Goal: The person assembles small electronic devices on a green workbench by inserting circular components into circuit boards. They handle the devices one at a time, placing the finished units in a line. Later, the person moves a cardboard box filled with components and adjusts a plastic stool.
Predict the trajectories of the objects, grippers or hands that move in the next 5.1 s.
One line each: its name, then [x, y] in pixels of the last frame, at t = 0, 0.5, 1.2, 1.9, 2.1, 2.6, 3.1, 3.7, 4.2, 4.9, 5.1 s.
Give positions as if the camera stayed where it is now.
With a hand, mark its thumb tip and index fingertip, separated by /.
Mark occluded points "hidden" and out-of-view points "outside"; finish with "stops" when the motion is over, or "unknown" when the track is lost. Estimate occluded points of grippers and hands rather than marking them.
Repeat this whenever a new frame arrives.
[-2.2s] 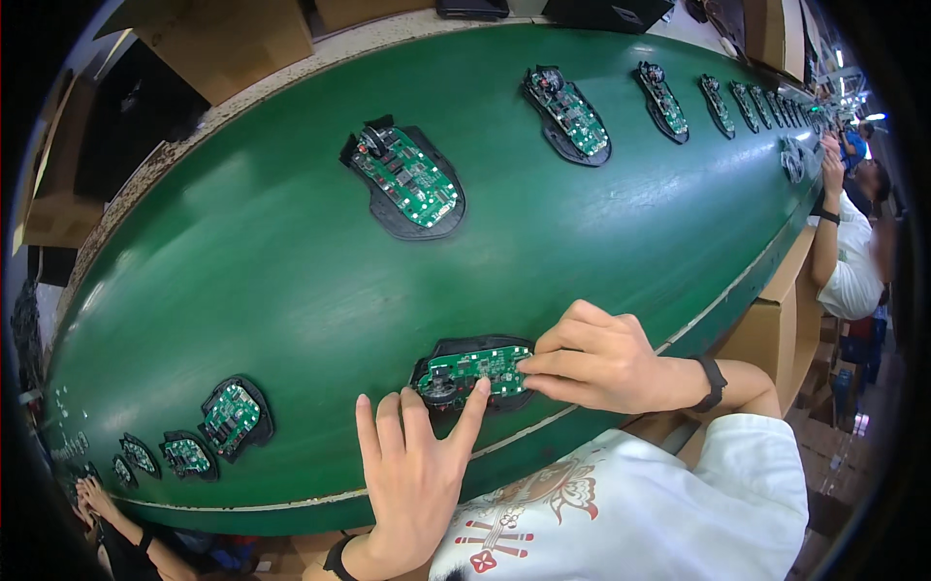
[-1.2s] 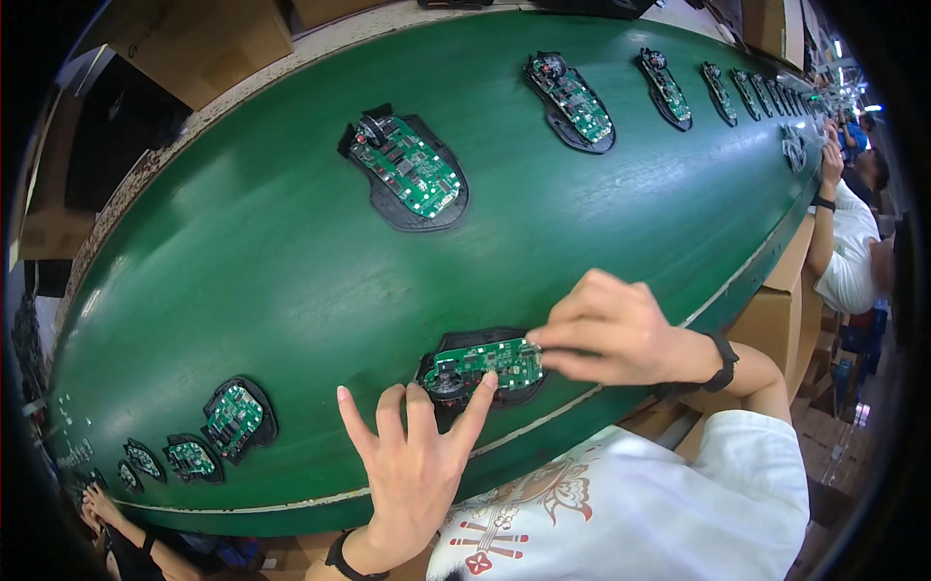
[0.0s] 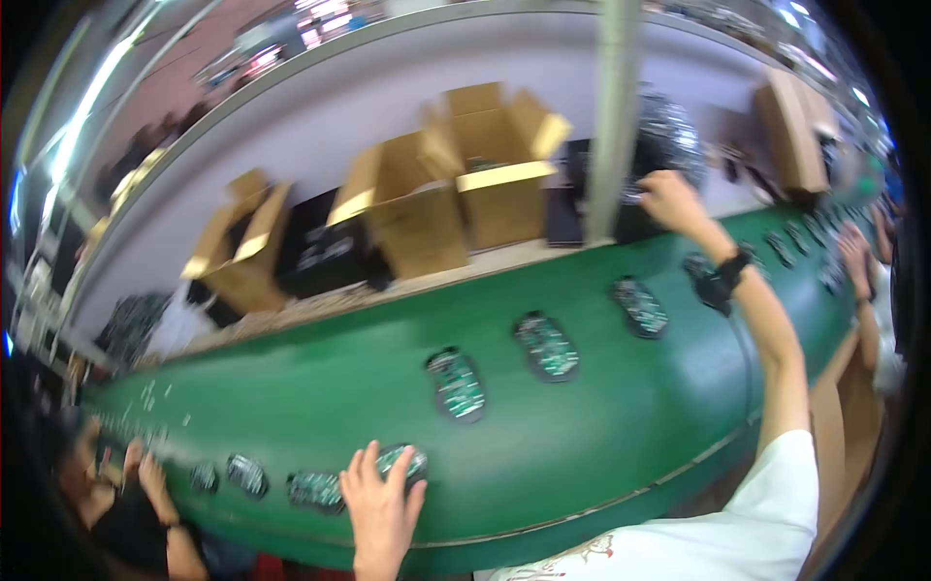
black mouse base with green circuit board: [397, 465] [400, 467] [446, 472] [499, 481] [500, 482] [514, 482] stops
round scroll wheel: hidden hidden hidden hidden hidden [541, 433] [531, 451] [505, 463] [505, 463] hidden hidden
left hand: [416, 488]/[405, 452] [419, 493]/[371, 461] [463, 508]/[432, 462] [501, 518]/[500, 470] [499, 519]/[504, 472] [498, 523]/[521, 478] [502, 521]/[518, 480] [506, 517]/[517, 480] [505, 519]/[519, 482] [501, 519]/[517, 481] [497, 517]/[516, 480]
right hand: [639, 200]/[642, 188] [624, 191]/[623, 186] [633, 153]/[635, 146] [523, 449]/[514, 422] [529, 457]/[511, 419] [557, 438]/[542, 417] [537, 464]/[527, 436] [516, 476]/[503, 453] [517, 474]/[503, 450] [531, 477]/[507, 450] [535, 484]/[509, 460]

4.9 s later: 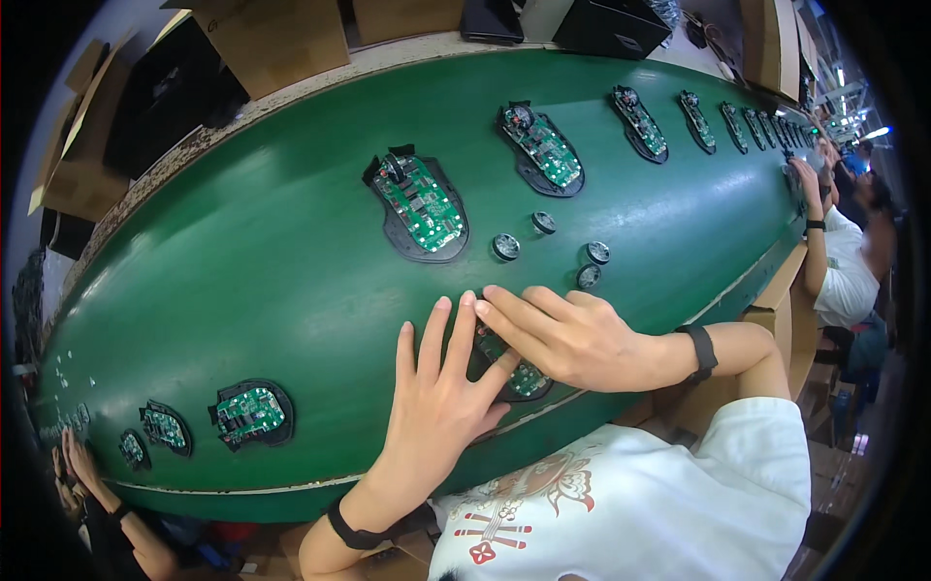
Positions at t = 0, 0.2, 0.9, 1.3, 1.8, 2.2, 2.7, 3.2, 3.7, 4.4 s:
black mouse base with green circuit board: [512, 357] [512, 351] [477, 362] [474, 363] [474, 362] [475, 363] [468, 358] [311, 275] stops
black mouse base with green circuit board: [250, 414] [250, 414] [250, 414] [250, 414] [250, 414] [250, 414] [250, 414] [270, 406] [290, 397] [431, 382]
round scroll wheel: hidden hidden [448, 367] [447, 365] [444, 366] [447, 365] [432, 361] [294, 250] [300, 240] [300, 240]
round scroll wheel: [505, 247] [505, 247] [505, 247] [505, 247] [505, 247] [505, 247] [505, 247] [495, 269] [484, 293] hidden
left hand: [495, 404]/[514, 350] [490, 403]/[513, 349] [451, 411]/[488, 361] [452, 413]/[487, 363] [451, 412]/[488, 365] [452, 415]/[487, 365] [447, 409]/[461, 355] [282, 356]/[268, 294] [343, 449]/[311, 393] [413, 433]/[425, 384]
right hand: [532, 342]/[500, 306] [542, 351]/[506, 322] [521, 377]/[517, 365] [519, 375]/[513, 365] [532, 373]/[527, 353] [532, 375]/[521, 360] [551, 326]/[520, 304] [535, 263]/[508, 240] [495, 312]/[477, 279] [423, 375]/[385, 350]

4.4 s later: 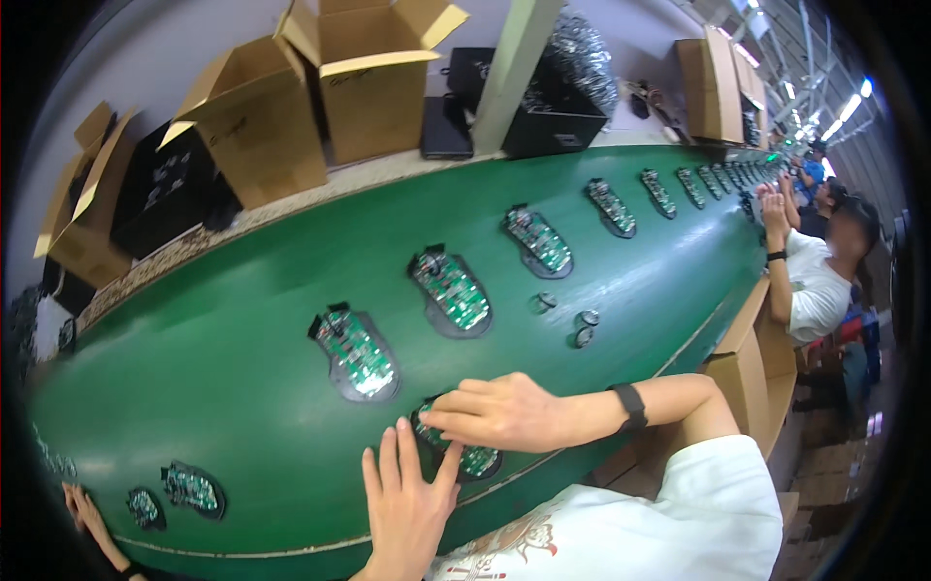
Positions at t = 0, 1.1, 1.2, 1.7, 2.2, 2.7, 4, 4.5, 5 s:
black mouse base with green circuit board: [461, 440] [462, 443] [448, 437] [426, 448] [428, 446] [425, 448] [394, 456] [246, 381] [249, 385]
round scroll wheel: hidden [441, 422] [422, 431] [399, 452] [403, 449] [399, 453] [358, 461] [232, 359] [231, 357]
round scroll wheel: [545, 302] [545, 302] [545, 302] [545, 302] [545, 302] [545, 302] [545, 302] [540, 300] [416, 425]
left hand: [445, 488]/[456, 442] [442, 481]/[459, 438] [425, 481]/[448, 439] [412, 498]/[437, 451] [410, 493]/[440, 448] [397, 492]/[435, 448] [385, 504]/[385, 456] [234, 422]/[235, 388] [239, 520]/[189, 476]
right hand: [456, 433]/[426, 413] [474, 426]/[438, 401] [482, 423]/[451, 403] [473, 455]/[467, 446] [478, 453]/[462, 445] [475, 449]/[469, 443] [583, 305]/[601, 274] [534, 309]/[542, 285] [438, 430]/[415, 407]

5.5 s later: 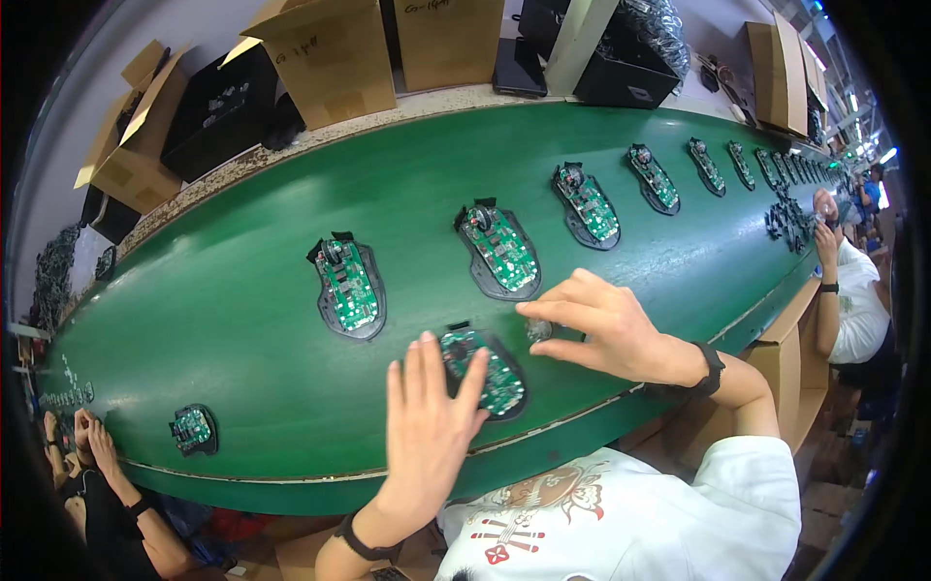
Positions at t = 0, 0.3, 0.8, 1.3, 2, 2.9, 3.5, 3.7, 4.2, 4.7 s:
black mouse base with green circuit board: [484, 373] [506, 373] [506, 375] [511, 373] [493, 372] [469, 378] [472, 379] [471, 378] [452, 392] [233, 316]
round scroll wheel: [538, 331] [495, 350] [481, 349] [475, 350] [468, 352] [445, 368] [447, 370] [446, 369] [417, 388] [215, 303]
left hand: [475, 414]/[480, 354] [485, 428]/[505, 370] [484, 426]/[511, 372] [486, 419]/[507, 374] [466, 421]/[496, 374] [441, 427]/[484, 384] [449, 430]/[485, 389] [449, 430]/[485, 388] [429, 435]/[451, 396] [238, 356]/[223, 313]
right hand: [541, 352]/[523, 310] [509, 370]/[488, 333] [503, 364]/[477, 330] [508, 358]/[486, 329] [531, 364]/[503, 335] [509, 402]/[506, 394] [516, 406]/[514, 391] [516, 403]/[514, 390] [551, 354]/[538, 328] [582, 321]/[571, 293]

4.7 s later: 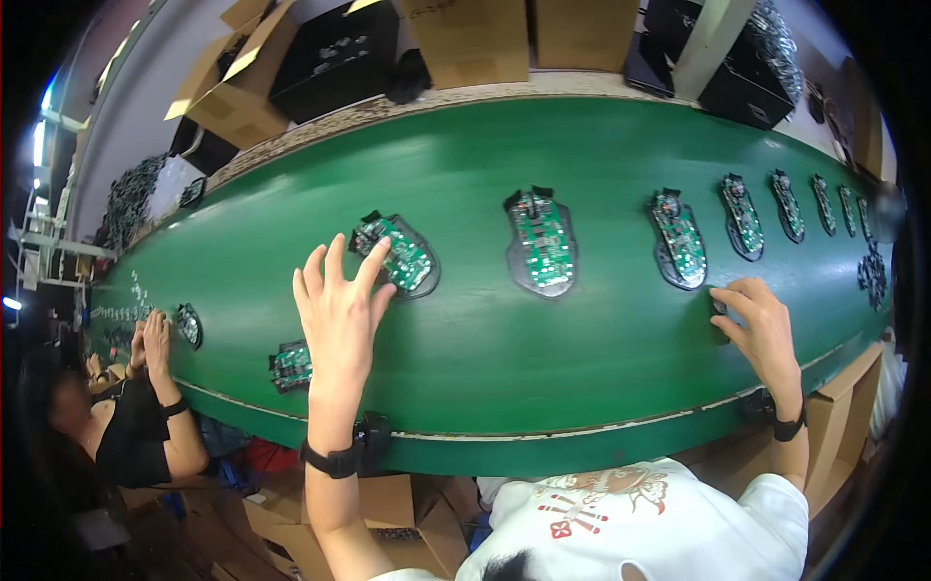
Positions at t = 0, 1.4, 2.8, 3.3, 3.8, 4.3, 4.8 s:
black mouse base with green circuit board: [397, 254] [419, 263] stops
black mouse base with green circuit board: [292, 366] [576, 358] [578, 345] [633, 323] [606, 367] stops
round scroll wheel: [719, 305] [568, 332] hidden hidden hidden hidden hidden
left hand: [379, 296]/[374, 249] [560, 406]/[583, 357] [575, 381]/[591, 338] [633, 323]/[636, 280] [573, 339]/[556, 317] [538, 352]/[524, 336] [509, 424]/[503, 421]
right hand: [719, 323]/[718, 295] [573, 344]/[571, 318] [625, 354]/[594, 312] [666, 272]/[632, 244] [599, 311]/[562, 300] [569, 344]/[533, 338] [530, 374]/[498, 369]

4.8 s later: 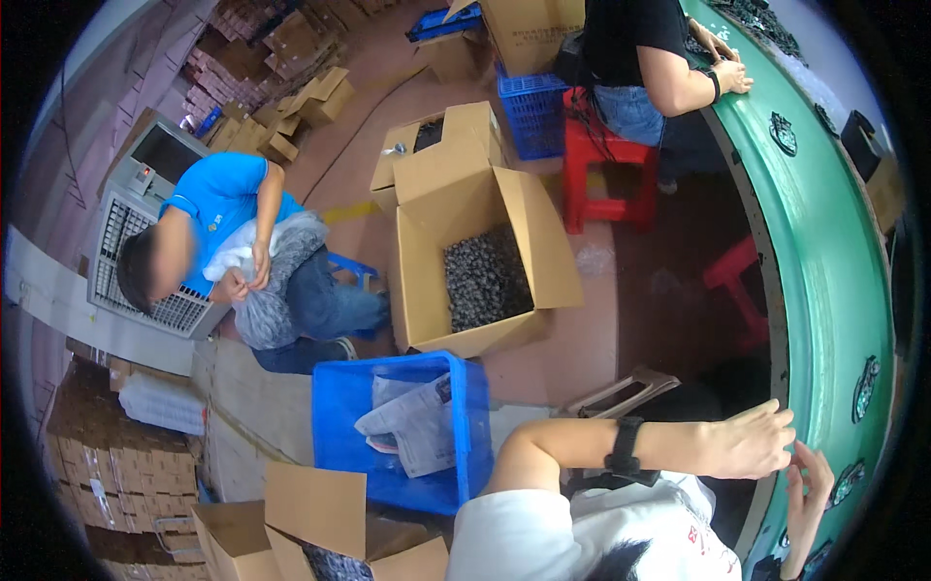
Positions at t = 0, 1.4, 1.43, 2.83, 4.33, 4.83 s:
black mouse base with green circuit board: [802, 525] [802, 525] [802, 525] [799, 512] stops
left hand: [766, 468]/[760, 461] [763, 526]/[774, 516] [762, 520]/[777, 512] [751, 501]/[779, 518] [757, 491]/[775, 514] [751, 495]/[776, 511]
right hand: [795, 474]/[804, 449] [764, 560]/[813, 527] [763, 553]/[815, 521] [760, 558]/[778, 547] [765, 539]/[778, 534] [760, 536]/[777, 526]

